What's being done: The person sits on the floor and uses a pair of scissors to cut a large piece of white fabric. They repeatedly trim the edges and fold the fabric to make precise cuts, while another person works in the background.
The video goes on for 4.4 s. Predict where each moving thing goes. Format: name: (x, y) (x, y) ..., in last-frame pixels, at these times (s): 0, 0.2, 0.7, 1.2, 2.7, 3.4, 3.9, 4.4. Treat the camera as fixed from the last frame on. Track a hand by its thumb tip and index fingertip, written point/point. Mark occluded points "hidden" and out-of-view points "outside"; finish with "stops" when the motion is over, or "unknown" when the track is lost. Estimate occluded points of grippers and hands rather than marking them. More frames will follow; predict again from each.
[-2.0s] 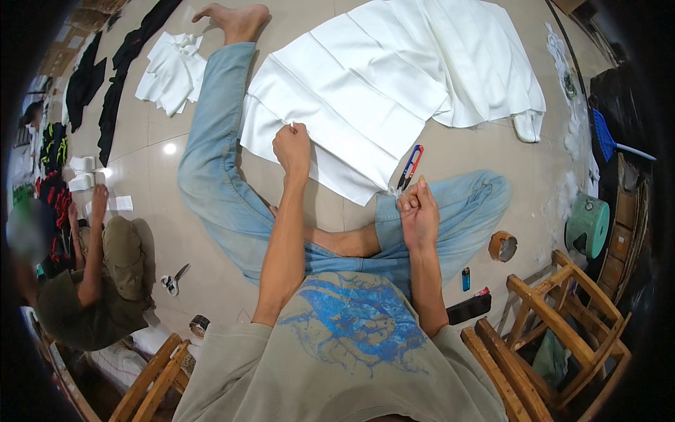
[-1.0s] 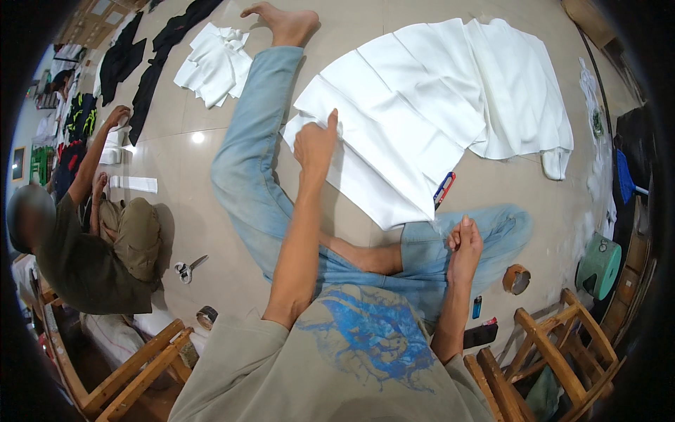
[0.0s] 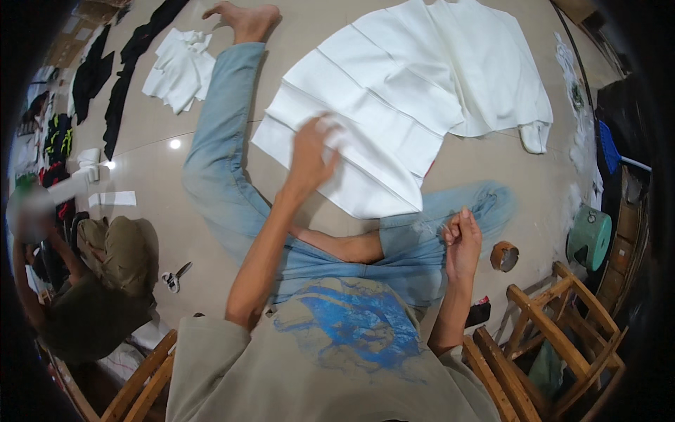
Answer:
wad of white thread: (428, 227) (431, 229) (426, 228) (425, 214) (459, 192) (457, 187) (435, 171) (437, 183)
left hand: (338, 148)/(335, 131) (366, 184)/(370, 173) (339, 161)/(337, 157) (324, 157)/(320, 150) (298, 142)/(297, 121) (346, 162)/(350, 152) (310, 149)/(312, 143) (289, 142)/(290, 138)
right hand: (468, 209)/(460, 224) (466, 207)/(459, 222) (455, 199)/(451, 206) (426, 201)/(444, 216) (467, 197)/(484, 213) (464, 189)/(478, 207) (464, 151)/(460, 165) (479, 155)/(474, 170)

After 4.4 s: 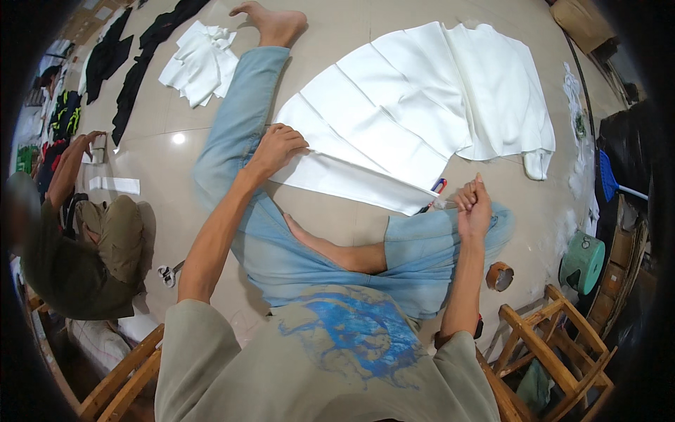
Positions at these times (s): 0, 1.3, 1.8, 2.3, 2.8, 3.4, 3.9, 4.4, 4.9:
large white ribbed fabric: (413, 111) (420, 108) (419, 106) (426, 109) (426, 118) (405, 119) (408, 121) (414, 120) (411, 125)
wad of white thread: (442, 202) (520, 215) (551, 223) (572, 230) hidden hidden hidden hidden hidden
left hand: (304, 150)/(305, 145) (286, 139)/(290, 126) (378, 167)/(382, 149) (380, 176)/(380, 170) (338, 221)/(345, 209) (264, 143)/(275, 134) (265, 143)/(269, 137) (263, 142)/(268, 136) (269, 148)/(286, 127)
right hand: (484, 177)/(478, 191) (564, 224)/(555, 229) (535, 199)/(531, 195) (567, 236)/(579, 237) (580, 240)/(581, 245) (401, 205)/(413, 195) (546, 218)/(551, 214) (467, 183)/(468, 177) (549, 260)/(559, 259)

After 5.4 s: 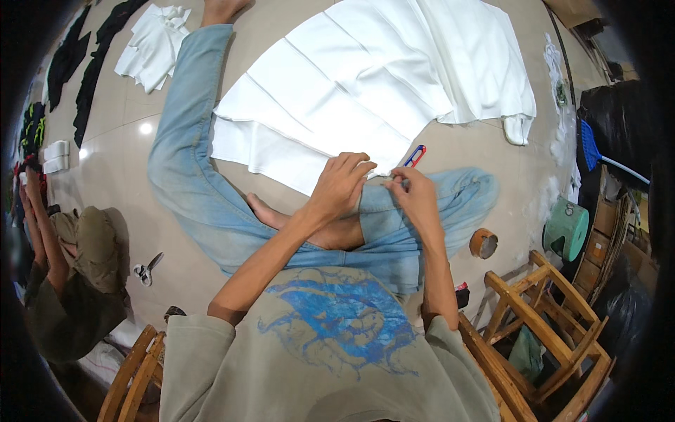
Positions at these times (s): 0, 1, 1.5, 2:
left hand: (363, 183)/(375, 166) (367, 166)/(368, 159) (213, 127)/(228, 107) (223, 106)/(227, 99)
right hand: (391, 179)/(398, 176) (408, 158)/(402, 163) (367, 162)/(377, 181) (442, 145)/(433, 158)

